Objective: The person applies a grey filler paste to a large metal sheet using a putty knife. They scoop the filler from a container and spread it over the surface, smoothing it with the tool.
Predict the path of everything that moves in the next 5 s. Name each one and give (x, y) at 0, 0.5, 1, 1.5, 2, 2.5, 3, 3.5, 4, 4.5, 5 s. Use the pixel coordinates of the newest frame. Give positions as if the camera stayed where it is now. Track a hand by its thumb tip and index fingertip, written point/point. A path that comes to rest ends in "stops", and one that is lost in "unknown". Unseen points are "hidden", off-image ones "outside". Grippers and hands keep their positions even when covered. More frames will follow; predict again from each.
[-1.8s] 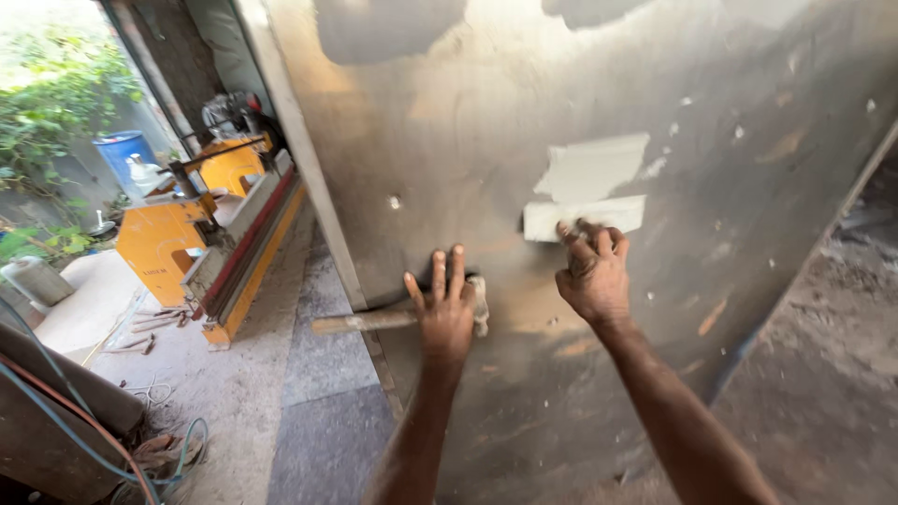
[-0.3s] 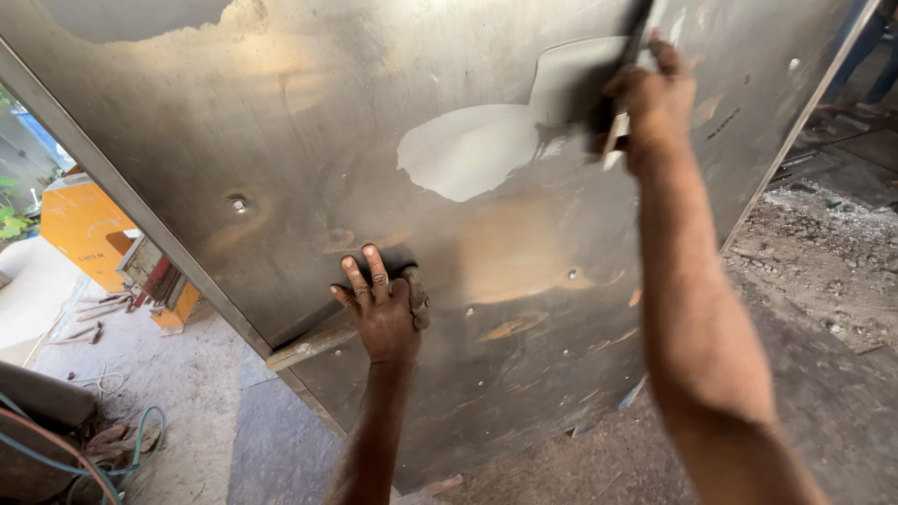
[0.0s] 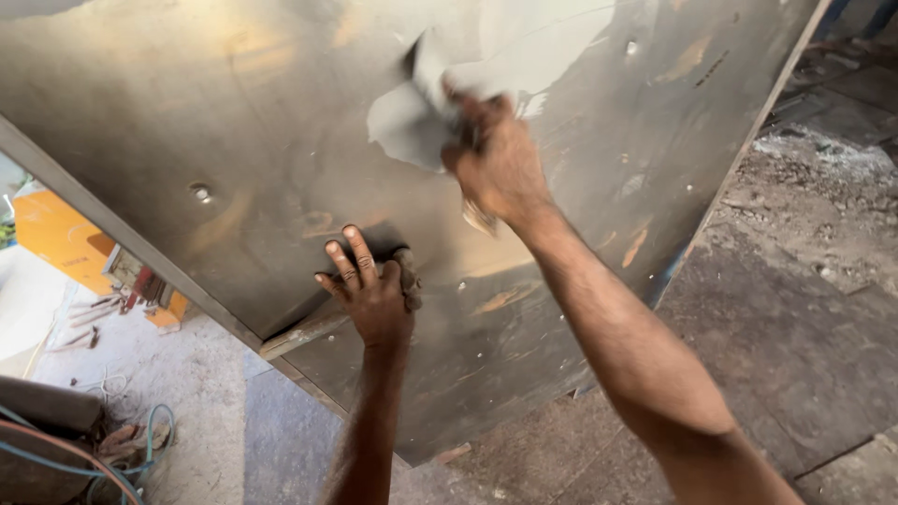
wide putty knife: (442, 98) (585, 3) (632, 24) (605, 121) (664, 94) (616, 80) (725, 110) (715, 62) (697, 60) outside outside
hammer with wooden handle: (354, 309) (354, 308) (355, 315) (358, 311) (378, 299) (384, 298) (379, 291) (401, 287) (401, 286) (414, 279) (413, 280)
left hand: (402, 270)/(391, 276) (391, 270)/(384, 282) (399, 273)/(390, 280) (398, 269)/(392, 281) (400, 254)/(390, 264) (410, 253)/(399, 273) (398, 258)/(377, 269) (418, 253)/(392, 254) (419, 253)/(397, 267) (430, 250)/(408, 254) (427, 258)/(401, 257)
right hand: (469, 147)/(465, 102) (572, 99)/(547, 41) (623, 24)/outside (605, 177)/(591, 121) (654, 139)/(648, 117) (616, 135)/(620, 79) (714, 136)/(723, 96) (727, 87)/(733, 59) (696, 94)/(717, 44) outside outside

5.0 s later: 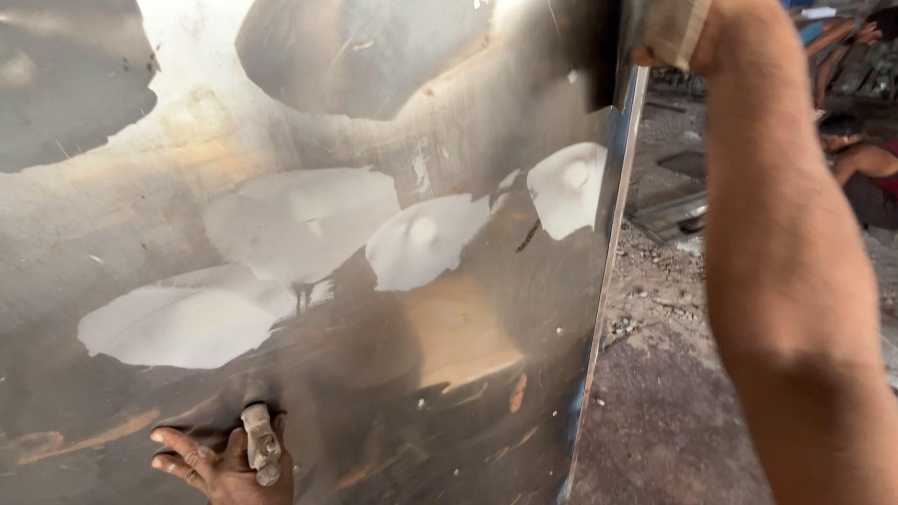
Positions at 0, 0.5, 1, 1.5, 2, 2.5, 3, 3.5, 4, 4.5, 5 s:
wide putty knife: (657, 28) outside (582, 55) (577, 315) (637, 79) (564, 404) (247, 390) (110, 385) outside (99, 375) (344, 395)
hammer with wooden handle: (258, 452) (265, 453) (261, 455) (250, 466) (255, 470) (250, 466) (144, 490) outside outside outside outside
left hand: (278, 423)/(248, 423) (283, 422)/(249, 427) (277, 423)/(248, 431) (280, 413)/(249, 423) (281, 432)/(257, 420) (280, 419)/(263, 430) (165, 454)/(145, 450) outside outside outside outside
right hand: (635, 37)/(632, 17) outside (592, 18)/(602, 14) (595, 309)/(589, 283) (669, 25)/(642, 64) (584, 416)/(546, 412) (271, 465)/(193, 443) (98, 472)/(51, 422) (65, 433)/(18, 430) (127, 416)/(92, 394) (362, 456)/(306, 438)

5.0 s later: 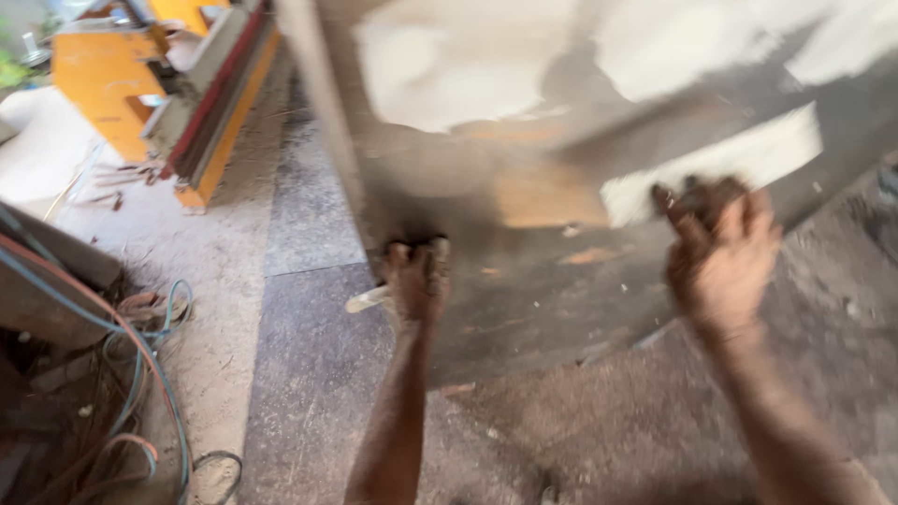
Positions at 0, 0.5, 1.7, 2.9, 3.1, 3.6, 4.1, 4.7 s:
wide putty knife: (711, 166) (664, 243) (621, 262) (778, 229) (804, 201) (815, 203) (710, 238) (569, 265)
hammer with wooden handle: (407, 285) (526, 253) (541, 237) (525, 236) (529, 234) (520, 244) (517, 268) (427, 322)
left hand: (430, 242)/(424, 241) (545, 251)/(547, 188) (563, 253)/(556, 178) (542, 242)/(533, 174) (543, 238)/(536, 172) (531, 248)/(518, 180) (530, 284)/(534, 217) (461, 333)/(476, 285)
right hand: (692, 225)/(660, 194) (655, 282)/(645, 241) (615, 289)/(615, 242) (755, 255)/(776, 226) (767, 223)/(807, 191) (796, 223)/(810, 201) (701, 275)/(709, 238) (560, 287)/(545, 268)

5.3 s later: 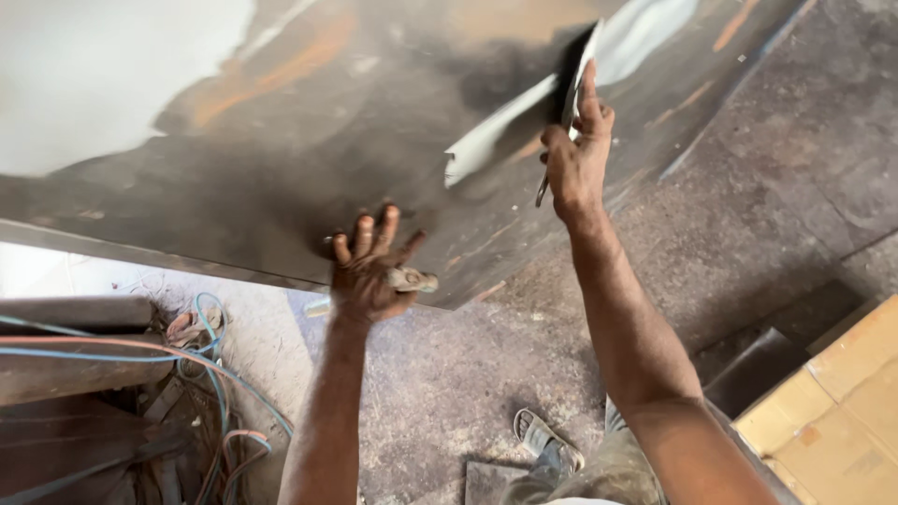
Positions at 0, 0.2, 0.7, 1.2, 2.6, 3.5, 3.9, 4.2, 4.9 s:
wide putty knife: (578, 84) (507, 127) (417, 228) (420, 187) (624, 145) (573, 150) (701, 116) (754, 32) (713, 60)
hammer with wooden handle: (382, 290) (376, 316) (377, 333) (418, 369) (473, 260) (475, 233) (468, 229) stops
left hand: (430, 284)/(419, 238) (441, 305)/(433, 264) (434, 284)/(421, 236) (463, 357)/(456, 329) (492, 251)/(476, 216) (486, 242)/(494, 217) (485, 239)/(479, 218) (476, 238)/(469, 218) (478, 235)/(470, 219)
right hand: (554, 146)/(588, 78) (494, 185)/(507, 128) (410, 262)/(373, 245) (416, 245)/(413, 192) (620, 180)/(606, 164) (574, 190)/(579, 158) (693, 134)/(711, 98) (727, 57)/(739, 27) (704, 87)/(714, 56)

